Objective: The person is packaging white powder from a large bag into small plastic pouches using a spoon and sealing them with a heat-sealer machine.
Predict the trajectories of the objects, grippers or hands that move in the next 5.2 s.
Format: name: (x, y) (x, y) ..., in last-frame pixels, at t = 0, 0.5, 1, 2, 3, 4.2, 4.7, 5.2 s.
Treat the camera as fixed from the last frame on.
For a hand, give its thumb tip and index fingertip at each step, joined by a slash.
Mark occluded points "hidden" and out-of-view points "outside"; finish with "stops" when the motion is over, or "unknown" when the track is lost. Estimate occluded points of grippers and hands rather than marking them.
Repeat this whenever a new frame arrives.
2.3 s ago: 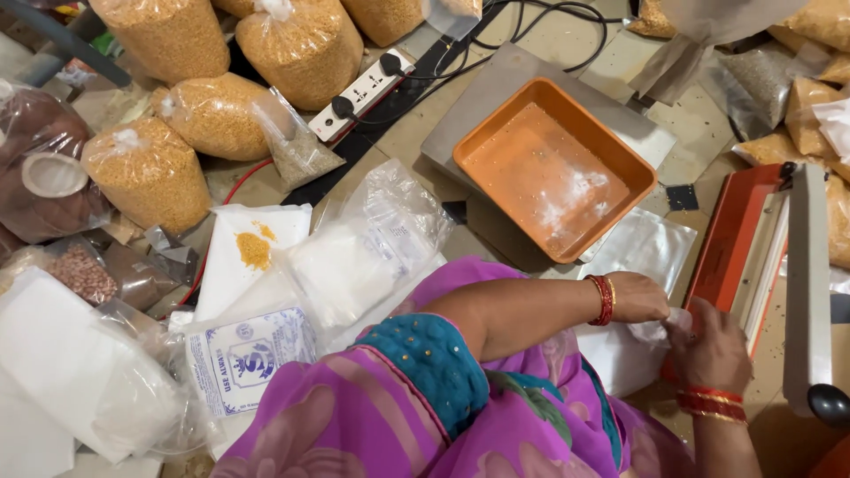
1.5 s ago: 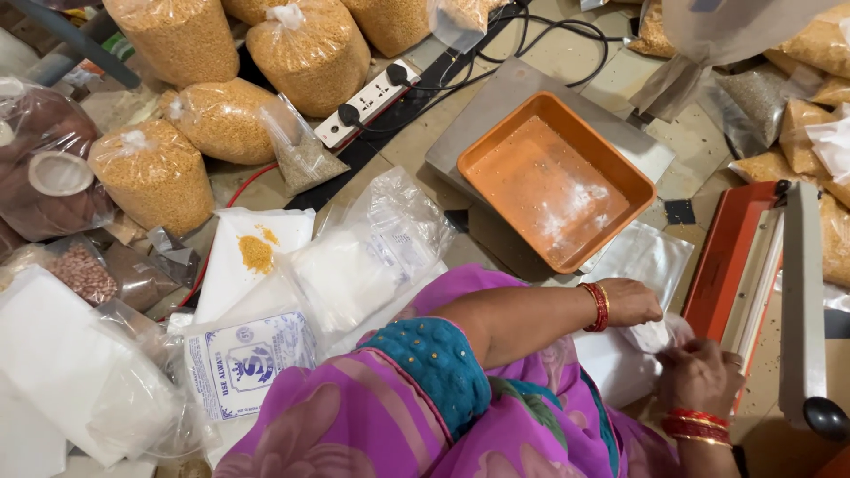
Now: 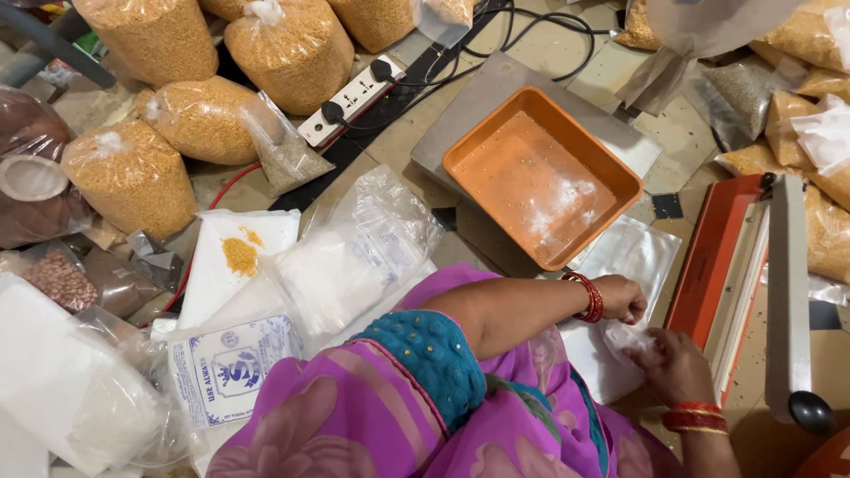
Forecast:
small plastic pouch of white powder: (628, 340) (668, 344) (654, 313) (670, 299) (667, 293) (663, 301) (662, 315) (630, 288)
orange heat sealer with grey lever: (744, 285) (744, 285) (744, 285) (744, 285) (714, 264) (723, 262) (752, 273) (752, 273)
left hand: (627, 322)/(631, 322) (694, 318)/(682, 298) (652, 323)/(674, 304) (695, 308)/(673, 291) (690, 307)/(675, 292) (683, 287)/(675, 288) (673, 297)/(659, 292) (613, 292)/(602, 276)
right hand: (632, 352)/(650, 335) (682, 341)/(691, 347) (701, 334)/(689, 338) (709, 323)/(711, 327) (739, 315)/(735, 331) (756, 327)/(737, 337) (684, 360)/(664, 359) (628, 303)/(633, 294)

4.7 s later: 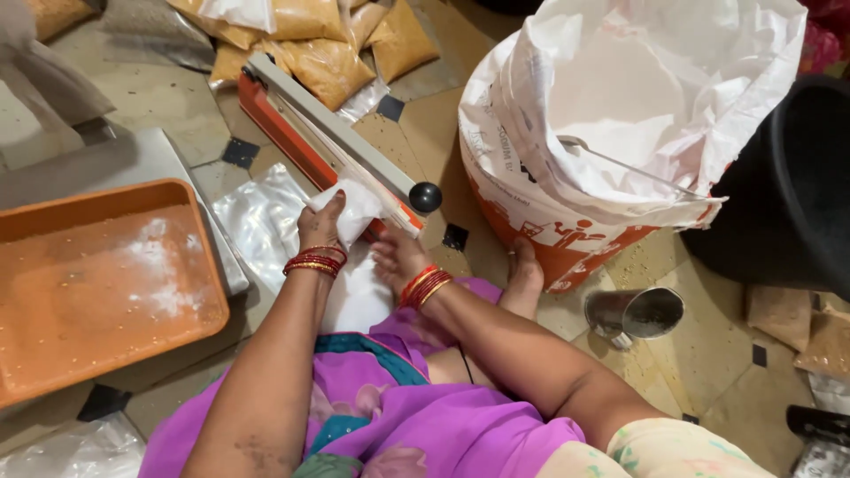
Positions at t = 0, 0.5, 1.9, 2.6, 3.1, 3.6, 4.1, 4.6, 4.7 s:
small plastic pouch of white powder: (352, 208) (310, 227) (307, 233) (307, 240) (304, 244) (305, 252) (315, 246) stops
left hand: (340, 191)/(333, 195) (306, 246)/(289, 241) (302, 242)/(297, 242) (294, 232)/(287, 241) (294, 238)/(289, 236) (299, 238)/(294, 237) (318, 245)/(302, 244) (309, 243)/(300, 252) (302, 234)/(291, 245)
right hand: (394, 216)/(388, 229) (321, 243)/(318, 226) (311, 243)/(307, 231) (310, 239)/(309, 222) (308, 240)/(323, 211) (310, 234)/(327, 208) (318, 226)/(322, 218) (319, 227)/(321, 233) (319, 224)/(321, 236)

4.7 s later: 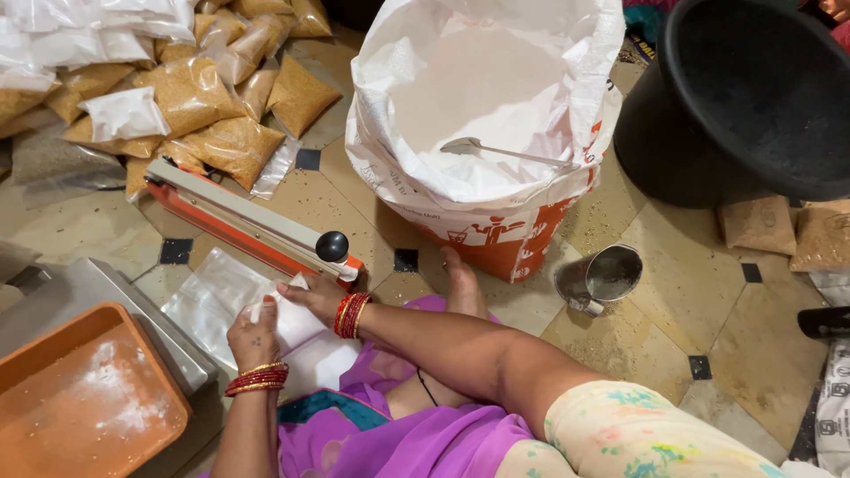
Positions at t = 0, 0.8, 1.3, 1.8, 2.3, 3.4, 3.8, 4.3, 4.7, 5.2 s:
small plastic pouch of white powder: (284, 309) (279, 293) (296, 290) hidden hidden hidden hidden hidden hidden hidden
small plastic pouch of white powder: hidden hidden hidden hidden (309, 336) (292, 315) (269, 308) (223, 278) (246, 313) (260, 308)
long metal spoon: (502, 151) (502, 151) (502, 151) (502, 151) (502, 151) (502, 151) (502, 151) (502, 151) (499, 134) (506, 34)
left hand: (271, 299)/(267, 312) (284, 302)/(278, 303) (273, 274)/(271, 293) (155, 298)/(159, 303) (169, 289)/(180, 293) (267, 304)/(264, 293) (221, 295)/(219, 302) (225, 298)/(210, 311) (217, 278)/(222, 301) (229, 297)/(234, 288)
right hand: (278, 286)/(290, 295) (290, 295)/(292, 287) (297, 298)/(298, 296) (237, 199)/(223, 210) (334, 347)/(312, 312) (290, 306)/(290, 304) (279, 271)/(282, 268) (280, 264)/(273, 238) (503, 139)/(520, 122) (539, 48)/(544, 48)

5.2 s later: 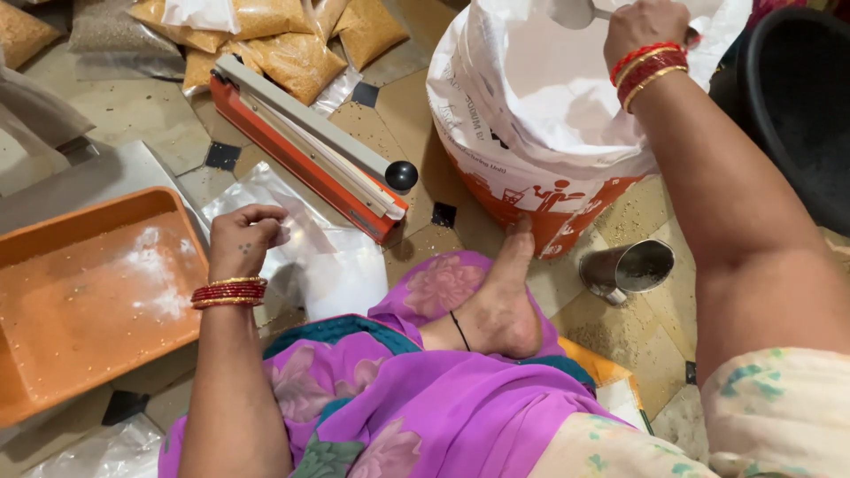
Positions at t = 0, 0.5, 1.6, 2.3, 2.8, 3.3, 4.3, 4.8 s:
small plastic pouch of white powder: (300, 239) (286, 249) (547, 57) hidden hidden hidden hidden hidden
long metal spoon: (598, 13) (558, 71) (603, 70) (639, 72) hidden hidden hidden hidden
left hand: (272, 222)/(279, 213) (275, 219)/(266, 202) (542, 49)/outside (520, 74)/(521, 71) (531, 84)/(534, 71) (518, 59)/(512, 43) (514, 66)/(505, 56) (520, 57)/(513, 47)
right hand: (627, 35)/(630, 36) (569, 75)/(578, 79) (639, 89)/(640, 70) (686, 83)/(684, 70) (594, 93)/(597, 74) unknown

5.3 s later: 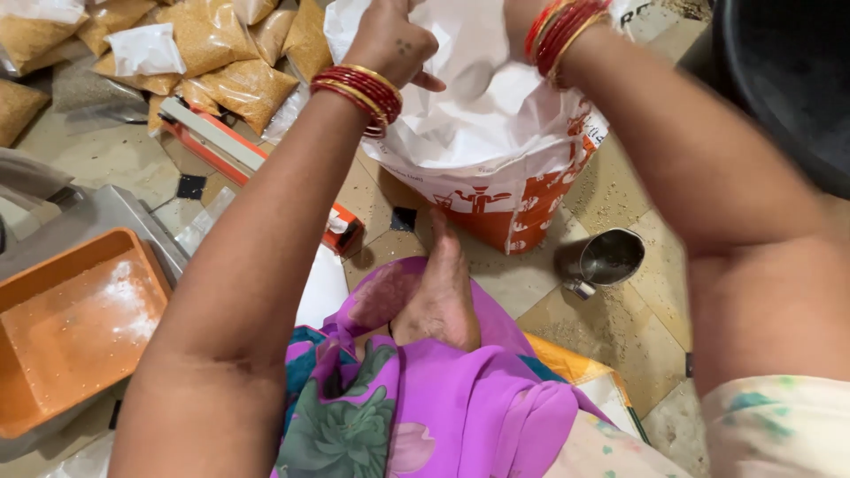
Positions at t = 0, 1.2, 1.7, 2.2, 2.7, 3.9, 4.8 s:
small plastic pouch of white powder: (436, 46) hidden outside (169, 189) (131, 284) (156, 266) (174, 282)
long metal spoon: (489, 66) (537, 84) (487, 82) (453, 81) (476, 63) (518, 58) (439, 31)
right hand: (511, 73)/(524, 56) (395, 87)/outside (445, 81)/(449, 71) (485, 78)/(480, 83) (530, 60)/(523, 64) (574, 79)/(569, 63) (496, 62)/(492, 26)

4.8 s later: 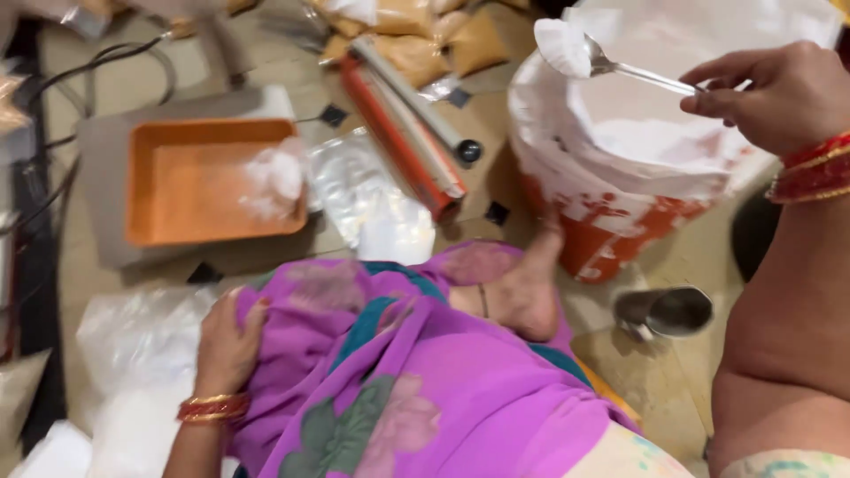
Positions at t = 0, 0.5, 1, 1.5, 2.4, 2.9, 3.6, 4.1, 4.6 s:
long metal spoon: (631, 72) (390, 125) (333, 154) (323, 140) (608, 53) (442, 119) (319, 161) (359, 166) (550, 84)
left hand: (261, 304)/(245, 290) (266, 302)/(238, 294) (269, 303)/(242, 294) (269, 300)/(241, 292) (263, 297)/(232, 305) (262, 300)/(237, 319) (260, 304)/(237, 321) (262, 302)/(245, 318) (285, 314)/(269, 317)
right hand: (685, 106)/(689, 81) (442, 135)/(441, 116) (368, 144)/(367, 141) (354, 143)/(364, 137) (650, 95)/(657, 70) (494, 132)/(493, 115) (351, 146)/(355, 150) (401, 171)/(396, 158) (596, 122)/(600, 100)

